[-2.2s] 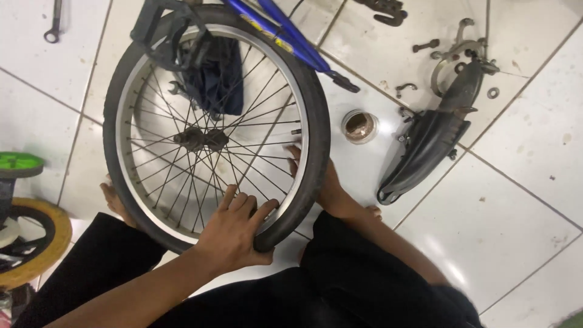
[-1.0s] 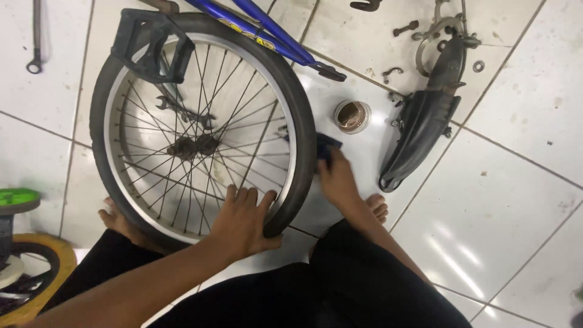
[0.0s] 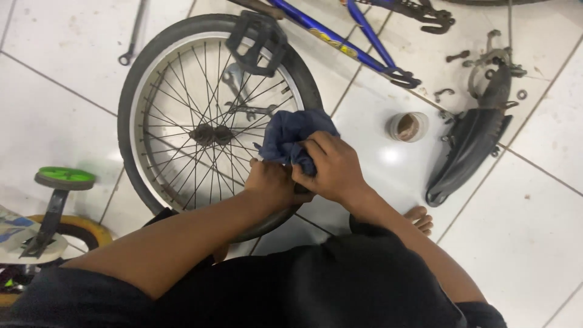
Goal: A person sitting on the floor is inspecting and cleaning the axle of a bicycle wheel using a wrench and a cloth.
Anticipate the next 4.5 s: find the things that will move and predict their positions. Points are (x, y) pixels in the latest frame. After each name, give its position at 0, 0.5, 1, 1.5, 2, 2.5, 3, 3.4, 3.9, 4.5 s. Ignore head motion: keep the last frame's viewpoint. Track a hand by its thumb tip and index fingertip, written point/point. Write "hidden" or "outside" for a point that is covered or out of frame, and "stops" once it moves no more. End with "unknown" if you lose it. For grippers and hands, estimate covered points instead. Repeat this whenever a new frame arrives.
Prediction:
bicycle wheel with black tire: (214, 133) (176, 144) (158, 146) (150, 144) (157, 154) (157, 165) (176, 185) (181, 181) (166, 163) (170, 139)
dark blue cloth: (296, 137) (290, 135) (286, 134) (349, 142) stops
long ring wrench: (135, 29) (135, 29) (135, 29) (135, 29) (135, 29) (135, 29) (140, 62) (147, 61) (152, 97) (364, 145)
small open-end wrench: (252, 109) (252, 109) (252, 109) (282, 104) (313, 98) (322, 104) (330, 110) stops
blue-grey wrench: (233, 80) (233, 80) (267, 75) (297, 70) (322, 67) (331, 80) stops
left hand: (314, 197)/(283, 178) (284, 188)/(251, 159) (259, 205)/(227, 178) (255, 211)/(222, 181) (234, 206)/(227, 170) (202, 220)/(190, 178) (207, 221)/(205, 196) (204, 220)/(208, 193) (245, 207)/(233, 181) (267, 199)/(246, 159)
right hand: (291, 162)/(303, 146) (302, 145)/(317, 147) (296, 136)/(293, 93) (253, 108)/(242, 90) (309, 104)/(315, 76) (241, 117)/(243, 116) (160, 79)/(137, 66) (145, 64)/(147, 57) (171, 110)/(178, 95) (353, 148)/(354, 133)

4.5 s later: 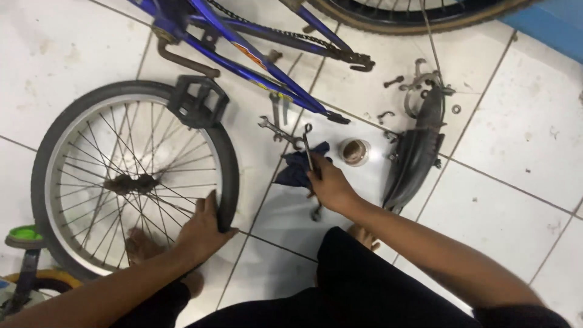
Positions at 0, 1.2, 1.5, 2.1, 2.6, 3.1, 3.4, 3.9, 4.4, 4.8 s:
bicycle wheel with black tire: (133, 183) (181, 153) (182, 153) (193, 151) (195, 151) (177, 163) (188, 162) (195, 163) stops
dark blue cloth: (297, 169) (302, 163) (306, 159) (330, 157) stops
long ring wrench: (312, 171) (317, 114) stops
small brown scouring pad: (352, 150) (352, 150) (352, 150) (352, 150) (342, 145) (330, 143) (330, 144) (338, 143) stops
small clear plastic cup: (353, 151) (353, 151) (353, 151) (353, 151) (345, 148) (331, 142) stops
left hand: (235, 230)/(212, 193) (277, 164)/(243, 141) (279, 170)/(245, 145) (292, 189)/(266, 161) (293, 185)/(265, 160) (281, 195)/(256, 169) (293, 196)/(268, 168) (273, 194)/(270, 180) (320, 165)/(317, 161) (334, 147)/(331, 145)
right hand: (306, 173)/(309, 159) (299, 176)/(304, 167) (305, 170)/(298, 160) (349, 161)/(347, 153) (342, 155)/(348, 142) (332, 143)/(331, 133) (329, 141)/(338, 141) (339, 143)/(342, 133) (341, 146)/(338, 140) (344, 148)/(340, 138)

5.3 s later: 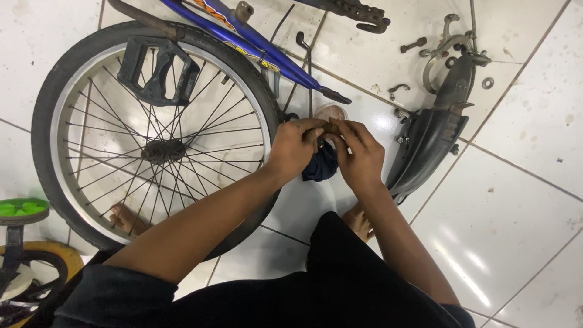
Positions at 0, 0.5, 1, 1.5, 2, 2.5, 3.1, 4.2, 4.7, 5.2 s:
left hand: (324, 123)/(326, 131) (327, 131)/(324, 128) (307, 140)/(308, 132) (315, 146)/(311, 136) (317, 160)/(318, 151) (316, 150)/(320, 131) (315, 143)/(318, 137) stops
right hand: (335, 132)/(334, 120) (340, 125)/(334, 114) (337, 124)/(337, 120) (332, 124)/(338, 120) (330, 119)/(336, 118) (340, 130)/(341, 135) (335, 130)/(330, 126) (337, 135)/(332, 128) stops

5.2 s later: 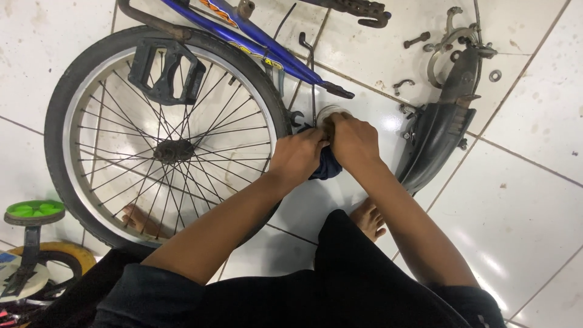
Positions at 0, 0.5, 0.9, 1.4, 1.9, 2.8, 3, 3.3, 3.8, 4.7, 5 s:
bicycle wheel with black tire: (172, 149) (172, 149) (172, 149) (172, 149) (173, 148) (185, 154) (159, 154) (125, 153) (124, 149) (120, 163) (121, 165)
small brown scouring pad: (328, 126) (326, 130) (328, 126) (329, 129) (344, 120) (203, 146) (181, 155) (167, 150) (157, 135) (182, 145) (180, 123)
left hand: (322, 139)/(321, 137) (321, 139)/(320, 138) (323, 138)/(322, 135) (323, 138)/(322, 131) (291, 165)/(311, 150) (184, 192)/(156, 160) (166, 188)/(128, 167) (135, 176)/(91, 172) (122, 179)/(86, 171) (123, 179)/(82, 182) (127, 181)/(85, 182)
right hand: (339, 134)/(335, 121) (339, 128)/(337, 131) (340, 131)/(337, 118) (342, 129)/(338, 135) (344, 125)/(343, 117) (192, 154)/(198, 139) (176, 162)/(175, 145) (160, 161)/(168, 144) (154, 144)/(155, 128) (185, 151)/(187, 145) (185, 128)/(180, 121)

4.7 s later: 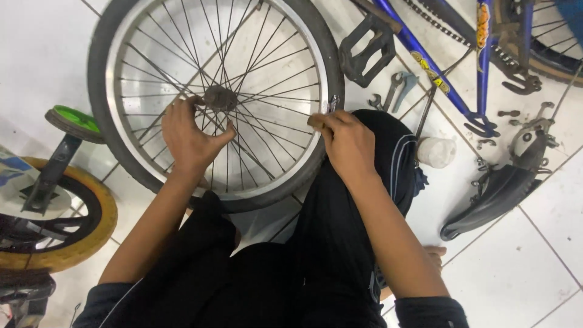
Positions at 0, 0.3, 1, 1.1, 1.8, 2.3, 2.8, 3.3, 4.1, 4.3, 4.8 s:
small brown scouring pad: (316, 121) (321, 101) (316, 130) (313, 133) (327, 95) (325, 93) (257, 117) (226, 107) (225, 88) (209, 92) (203, 94)
left hand: (235, 119)/(201, 101) (233, 122)/(202, 103) (234, 120)/(198, 101) (233, 121)/(199, 99) (233, 119)/(200, 101) (239, 117)/(198, 99) (233, 121)/(194, 99) (235, 121)/(194, 97) (240, 115)/(195, 94) stops
right hand: (317, 128)/(320, 123) (323, 108)/(323, 100) (316, 139)/(318, 130) (315, 141)/(316, 133) (325, 103)/(334, 95) (326, 101)/(333, 95) (254, 121)/(258, 113) (221, 110)/(227, 110) (230, 94)/(235, 89) (218, 100)/(220, 96) (207, 100)/(210, 95)

